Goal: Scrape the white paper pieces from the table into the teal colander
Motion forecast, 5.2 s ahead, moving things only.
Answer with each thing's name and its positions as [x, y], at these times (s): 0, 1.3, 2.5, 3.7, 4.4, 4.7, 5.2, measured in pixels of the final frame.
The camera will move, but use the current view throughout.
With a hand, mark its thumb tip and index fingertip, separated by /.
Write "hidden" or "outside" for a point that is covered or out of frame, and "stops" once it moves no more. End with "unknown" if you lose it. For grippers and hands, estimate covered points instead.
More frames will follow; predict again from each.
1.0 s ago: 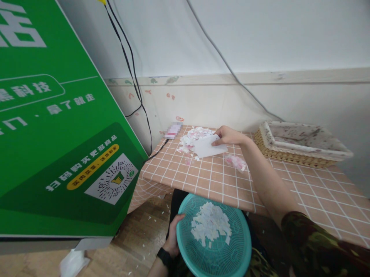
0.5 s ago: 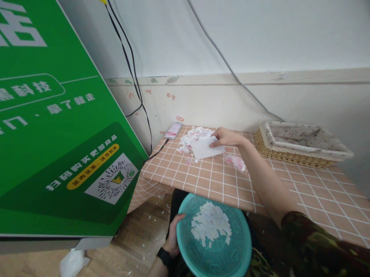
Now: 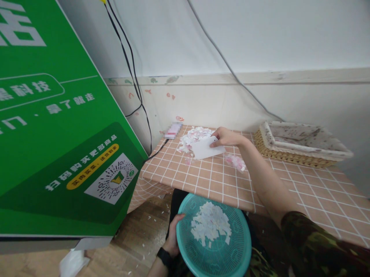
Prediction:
teal plastic colander: [213, 236] [213, 236] [213, 236] [211, 234] [202, 235] stops
white scraper card: [208, 148] [200, 144] [204, 149] [213, 148] [216, 175] [214, 190] [210, 202]
left hand: [184, 213]/[192, 217] [183, 214]/[191, 217] [184, 213]/[191, 217] [183, 214]/[189, 217] [176, 215]/[180, 215] [175, 213]/[181, 212] [173, 212]/[178, 211]
right hand: [212, 147]/[215, 147] [208, 143]/[210, 145] [212, 147]/[213, 146] [220, 147]/[220, 147] [230, 181]/[220, 175] [232, 200]/[219, 191] [222, 205]/[213, 200]

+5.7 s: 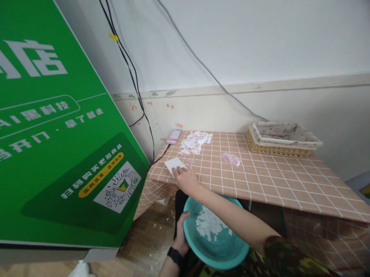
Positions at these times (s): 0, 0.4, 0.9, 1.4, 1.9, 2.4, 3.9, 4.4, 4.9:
teal plastic colander: [216, 232] [214, 232] [214, 230] [214, 229] [213, 229] [214, 228] [216, 224] stops
white scraper card: [175, 166] [184, 163] [200, 162] [230, 157] [234, 146] [234, 149] [203, 142] [202, 144] [200, 149]
right hand: [179, 175]/[174, 169] [186, 169]/[183, 166] [204, 171]/[199, 165] [234, 159]/[231, 156] [240, 149]/[239, 149] [239, 151]/[240, 153] [208, 140]/[211, 142] [207, 143]/[211, 144] [205, 146]/[208, 146]

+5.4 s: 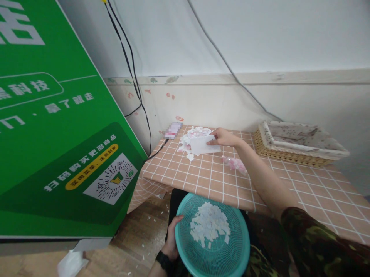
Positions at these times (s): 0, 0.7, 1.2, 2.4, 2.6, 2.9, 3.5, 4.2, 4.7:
teal plastic colander: [212, 235] [212, 236] [212, 236] [212, 236] [212, 236] [212, 235] [212, 236] [212, 236] [199, 231]
white scraper card: [205, 145] [205, 150] [208, 146] [210, 150] [205, 151] [207, 147] [197, 152] [197, 154] [200, 156]
left hand: [182, 215]/[190, 219] [182, 216]/[190, 219] [183, 215]/[190, 218] [183, 215]/[191, 218] [183, 215]/[190, 219] [183, 215]/[191, 218] [183, 215]/[190, 218] [182, 215]/[190, 218] [172, 215]/[178, 215]
right hand: [210, 144]/[214, 145] [210, 149]/[212, 149] [211, 145]/[214, 146] [213, 149]/[216, 148] [212, 149]/[214, 149] [212, 146]/[215, 146] [203, 151]/[205, 151] [203, 153]/[205, 153] [207, 157]/[210, 162]

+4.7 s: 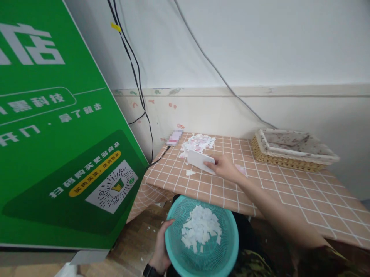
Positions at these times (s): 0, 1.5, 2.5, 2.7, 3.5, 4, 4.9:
teal plastic colander: [202, 236] hidden [180, 227] [180, 227] [180, 227] [185, 229] [211, 241]
white scraper card: [201, 162] [207, 176] [192, 172] [195, 171] [186, 187] [191, 177] [214, 157]
right hand: [207, 162]/[211, 167] [213, 181]/[215, 184] [198, 175]/[201, 178] [201, 174]/[204, 178] [195, 186]/[199, 189] [201, 187]/[194, 177] [219, 159]/[220, 164]

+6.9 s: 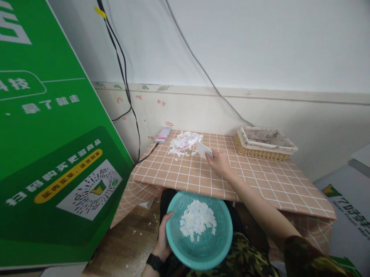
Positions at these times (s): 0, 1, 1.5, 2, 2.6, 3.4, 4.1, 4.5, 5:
white scraper card: [204, 152] [198, 154] [193, 151] [190, 148] [192, 150] [192, 150] [187, 149] [185, 150] [184, 154]
right hand: [208, 154]/[210, 157] [201, 158]/[200, 160] [198, 152]/[200, 155] [198, 148]/[197, 147] [202, 149]/[201, 150] [196, 154]/[198, 157] [192, 151]/[193, 152] [191, 151]/[192, 151] [191, 155]/[192, 155]

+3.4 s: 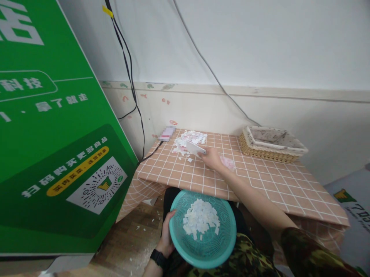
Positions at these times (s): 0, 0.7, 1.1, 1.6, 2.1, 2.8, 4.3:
teal plastic colander: [203, 229] [203, 228] [202, 229] [203, 229] [195, 224] [179, 219] [178, 217]
white scraper card: [197, 149] [191, 147] [189, 148] [188, 153] [191, 160] [182, 155] [191, 166]
left hand: [177, 211]/[181, 213] [177, 211]/[182, 213] [176, 211]/[182, 212] [176, 211]/[181, 212] [169, 208]/[173, 210] [154, 205]/[158, 205] [152, 203]/[157, 200]
right hand: [200, 153]/[202, 156] [197, 150]/[197, 151] [195, 150]/[196, 150] [195, 154]/[196, 154] [197, 161]/[199, 165] [188, 158]/[187, 159] [197, 172]/[192, 170]

